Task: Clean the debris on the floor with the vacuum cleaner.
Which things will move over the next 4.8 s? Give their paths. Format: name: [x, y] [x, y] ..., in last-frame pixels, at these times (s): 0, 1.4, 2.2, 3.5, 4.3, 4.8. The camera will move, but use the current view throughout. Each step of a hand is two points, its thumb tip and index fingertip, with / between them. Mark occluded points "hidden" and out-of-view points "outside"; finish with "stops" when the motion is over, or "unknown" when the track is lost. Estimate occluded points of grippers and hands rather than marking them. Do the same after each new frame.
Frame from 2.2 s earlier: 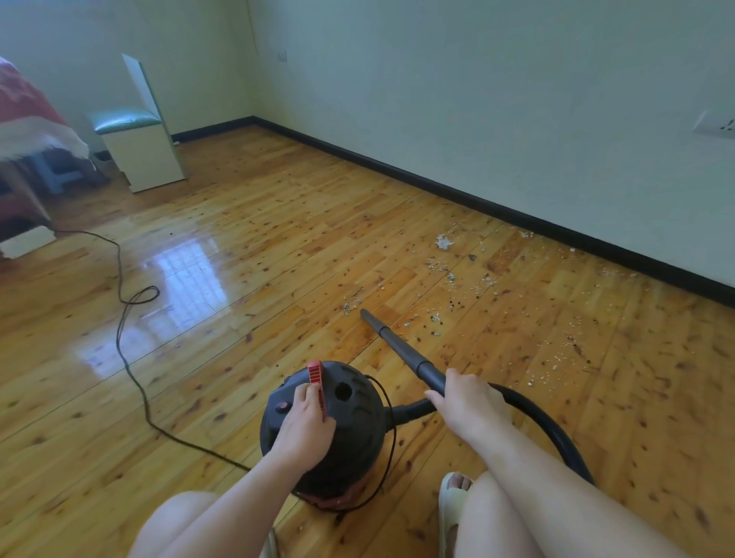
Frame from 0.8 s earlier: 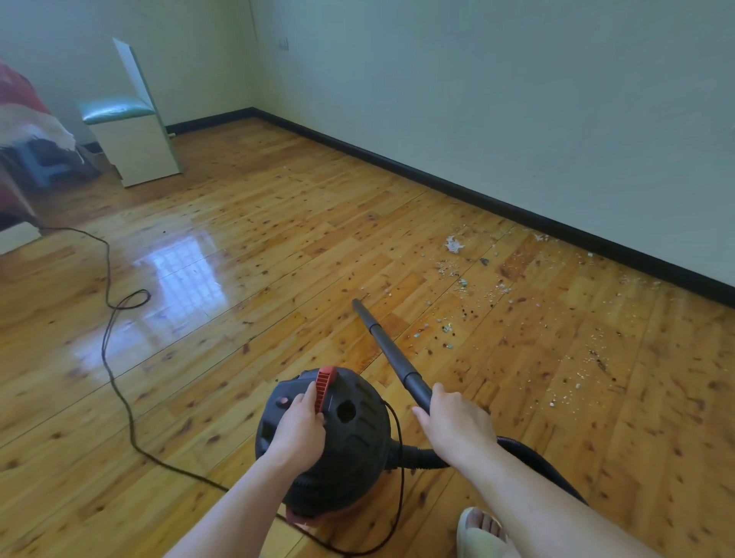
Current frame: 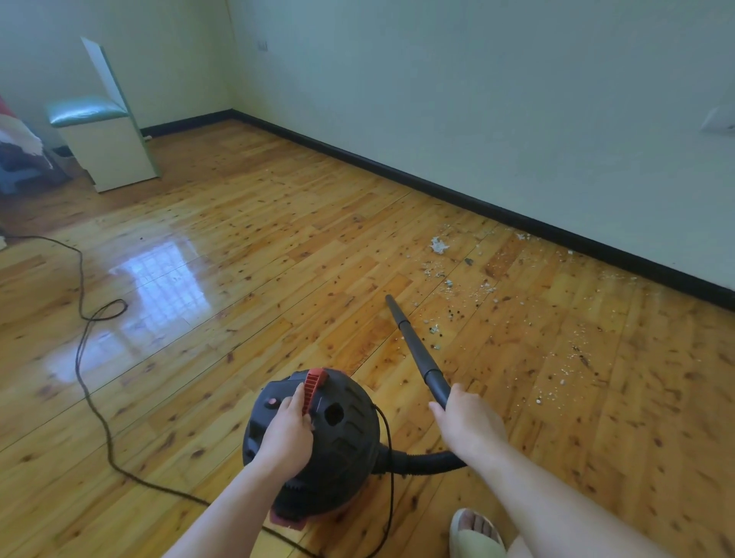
black and red vacuum canister: [312, 444] outside outside outside outside outside
black vacuum wand with hose: [419, 351] [468, 488] [497, 526] outside outside outside
left hand: [303, 411]/[301, 378] [326, 525]/[323, 451] outside/[328, 475] [349, 543]/[368, 470] [436, 551]/[449, 482] outside/[455, 497]
right hand: [433, 396]/[450, 396] outside/[522, 550] outside outside outside outside

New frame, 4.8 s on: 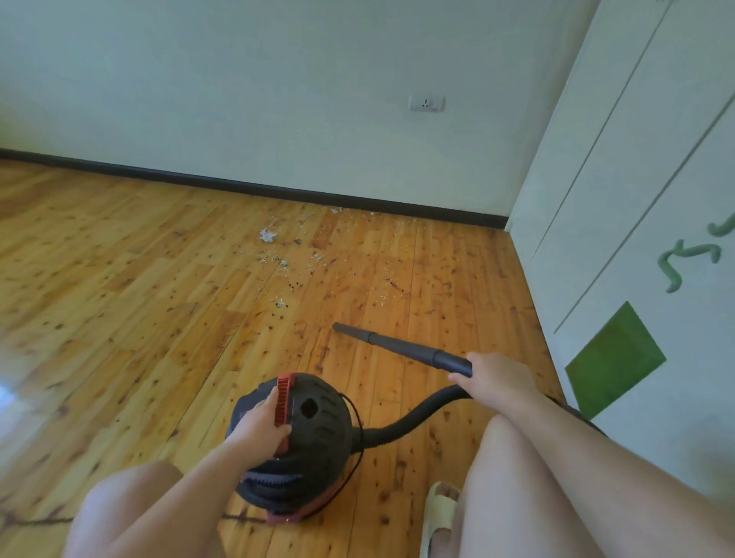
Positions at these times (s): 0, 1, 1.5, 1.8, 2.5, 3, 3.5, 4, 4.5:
black and red vacuum canister: [293, 445] [299, 427] [309, 405] [309, 397] [308, 385] [285, 387] [261, 395] [260, 403] [259, 394]
black vacuum wand with hose: [409, 349] [429, 334] [458, 330] [449, 330] [425, 318] [392, 319] [358, 321] [349, 325] [338, 317]
left hand: [290, 424]/[283, 383] [293, 407]/[280, 368] [300, 389]/[289, 353] [302, 382]/[291, 345] [302, 369]/[291, 336] [279, 374]/[273, 371] [255, 381]/[249, 381] [255, 388]/[247, 385] [253, 382]/[244, 380]
right hand: [447, 370]/[464, 359] [461, 354]/[478, 357] [486, 356]/[501, 362] [472, 358]/[486, 361] [443, 342]/[459, 335] [416, 341]/[431, 326] [389, 341]/[402, 338] [379, 346]/[392, 341] [363, 336]/[375, 327]

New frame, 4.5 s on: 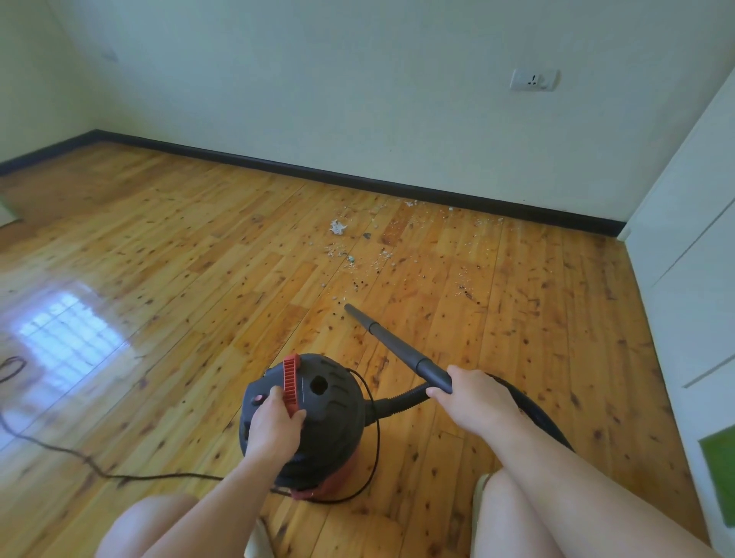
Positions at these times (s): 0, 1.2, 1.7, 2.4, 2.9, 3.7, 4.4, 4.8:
black and red vacuum canister: [304, 425] [304, 395] [300, 380] [306, 387] [304, 383] [329, 384] [331, 385] [330, 397]
black vacuum wand with hose: [402, 349] [383, 330] [367, 301] [385, 283] [362, 291] [444, 311] [407, 295] [439, 310]
left hand: [300, 409]/[291, 406] [298, 382]/[289, 380] [301, 372]/[292, 368] [301, 374]/[298, 370] [309, 361]/[292, 351] [322, 358]/[319, 346] [322, 366]/[313, 343] [325, 375]/[320, 369]
right hand: [431, 379]/[446, 367] [403, 360]/[419, 348] [396, 326]/[409, 318] [425, 292]/[436, 284] [402, 306]/[412, 299] [478, 340]/[490, 333] [434, 317]/[445, 302] [474, 331]/[486, 321]

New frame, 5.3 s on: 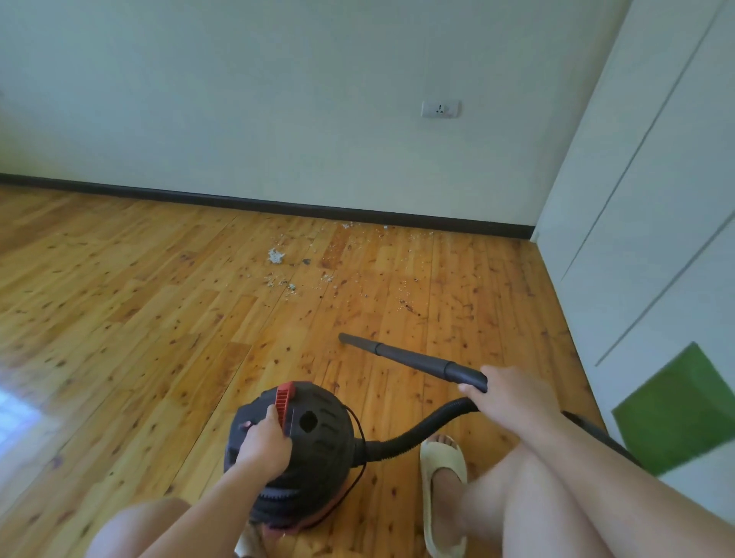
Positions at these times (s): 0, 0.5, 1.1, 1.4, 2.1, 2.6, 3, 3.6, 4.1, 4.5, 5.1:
black and red vacuum canister: [292, 456] [300, 459] [319, 430] [330, 422] [334, 418] [351, 391] [360, 370] [366, 362] [361, 366] [366, 363] [368, 365]
black vacuum wand with hose: [417, 360] [415, 364] [441, 338] [468, 338] [481, 340] [469, 321] [468, 301] [466, 275] [434, 293] [440, 292] [438, 298]
left hand: [280, 434]/[276, 409] [291, 439]/[284, 405] [320, 403]/[319, 376] [336, 392]/[334, 369] [338, 392]/[334, 369] [348, 374]/[341, 350] [357, 355]/[350, 336] [360, 346]/[353, 347] [368, 353]/[359, 345] [357, 346]/[358, 348] [367, 357]/[355, 342]
right hand: [460, 379]/[481, 385] [456, 385]/[475, 377] [472, 357]/[490, 353] [499, 366]/[516, 370] [508, 371]/[525, 377] [493, 349]/[509, 353] [491, 327]/[507, 328] [492, 287]/[507, 291] [462, 304]/[474, 298] [471, 306]/[480, 297] [467, 312]/[475, 304]

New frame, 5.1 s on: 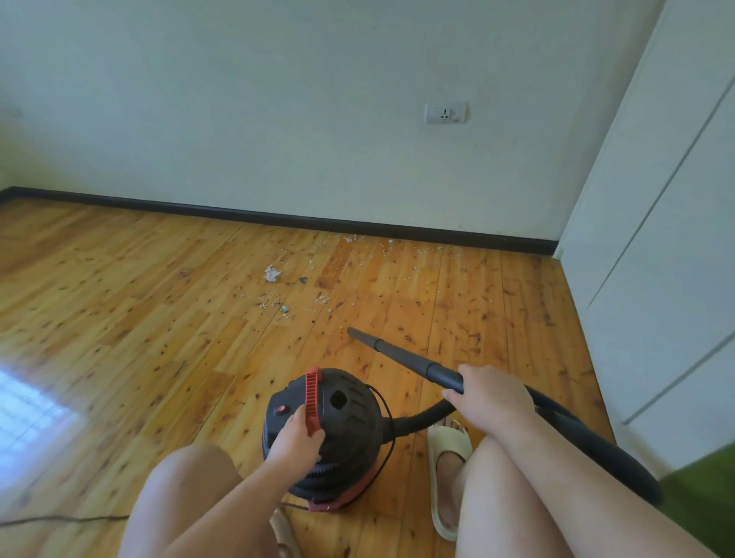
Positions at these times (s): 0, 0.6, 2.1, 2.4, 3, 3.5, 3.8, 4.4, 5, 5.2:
black and red vacuum canister: [324, 437] [318, 441] [313, 440] [313, 438] [311, 425] [304, 409] [295, 404] [277, 397] stops
black vacuum wand with hose: [409, 359] [391, 358] [351, 352] [359, 346] [362, 336] [363, 325] [358, 314] [346, 295] [356, 296] [346, 302]
left hand: [321, 429]/[313, 405] [320, 438]/[307, 402] [315, 434]/[301, 400] [319, 423]/[301, 396] [319, 412]/[302, 386] [310, 395]/[290, 372] [300, 389]/[286, 369] [279, 381]/[273, 372] [273, 384]/[264, 374] [272, 384]/[263, 374]
right hand: [442, 381]/[456, 368] [422, 376]/[435, 357] [383, 370]/[399, 352] [387, 365]/[402, 346] [385, 356]/[402, 339] [385, 346]/[401, 340] [380, 333]/[396, 325] [379, 302]/[391, 293] [387, 310]/[400, 302] [379, 312]/[391, 302]

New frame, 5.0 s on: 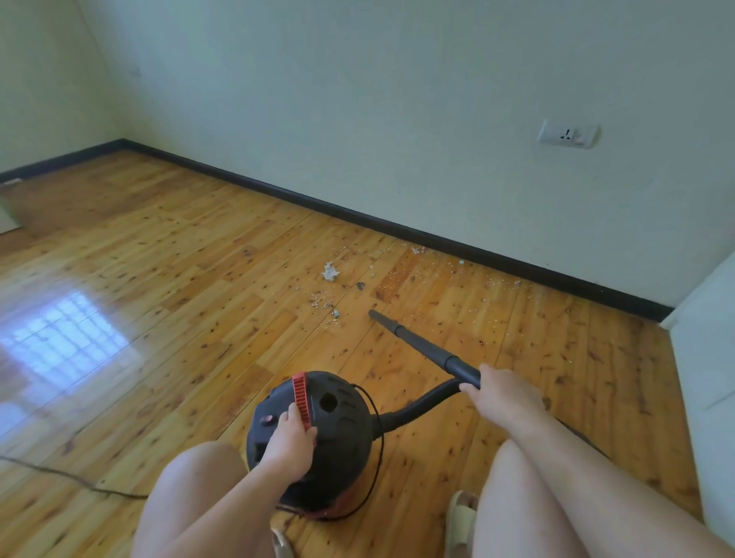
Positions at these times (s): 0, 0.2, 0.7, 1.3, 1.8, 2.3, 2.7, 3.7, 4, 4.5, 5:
black and red vacuum canister: [311, 443] [309, 444] [305, 455] [302, 445] [300, 416] [295, 404] [296, 398] [296, 390] [294, 384] [290, 378] [285, 376]
black vacuum wand with hose: [427, 347] [414, 352] [394, 367] [384, 356] [382, 330] [357, 326] [354, 319] [374, 305] [366, 304] [342, 304] [323, 307]
left hand: [313, 425]/[306, 407] [313, 424]/[305, 408] [308, 432]/[291, 411] [300, 426]/[290, 411] [300, 399]/[288, 382] [296, 387]/[280, 366] [296, 381]/[279, 361] [295, 374]/[276, 353] [293, 368]/[274, 348] [291, 364]/[272, 343] [284, 362]/[264, 341]
right hand: [463, 378]/[479, 368] [453, 379]/[469, 366] [435, 392]/[450, 376] [418, 376]/[432, 367] [409, 353]/[424, 344] [391, 347]/[403, 332] [382, 338]/[395, 325] [395, 329]/[410, 328] [383, 330]/[396, 322] [357, 329]/[371, 318] [340, 332]/[352, 320]

